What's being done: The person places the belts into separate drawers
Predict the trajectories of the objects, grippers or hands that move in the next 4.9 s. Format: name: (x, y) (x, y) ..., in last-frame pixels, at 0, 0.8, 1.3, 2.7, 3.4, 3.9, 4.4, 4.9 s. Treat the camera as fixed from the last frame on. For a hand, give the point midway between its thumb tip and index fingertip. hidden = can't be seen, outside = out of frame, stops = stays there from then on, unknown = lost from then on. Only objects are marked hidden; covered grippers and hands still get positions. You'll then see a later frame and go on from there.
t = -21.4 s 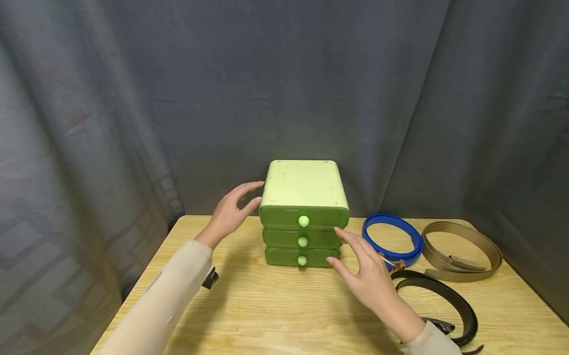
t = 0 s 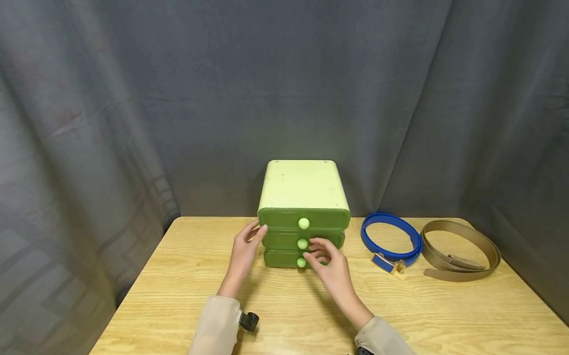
green drawer with round knob: (303, 240) (303, 240) (303, 243) (306, 264) (306, 267) stops
right hand: (310, 250) (303, 245) (304, 250) (308, 287) (307, 300) (310, 303) (344, 298) (390, 280)

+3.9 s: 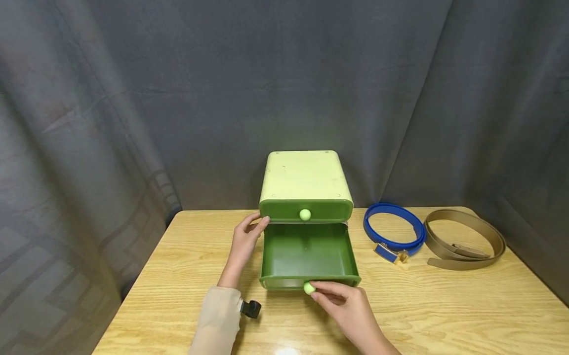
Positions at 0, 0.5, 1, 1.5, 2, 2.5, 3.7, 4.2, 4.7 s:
right hand: (313, 295) (348, 290) (394, 271) (406, 254) (405, 242) (396, 242) (393, 256) (395, 254) (401, 253)

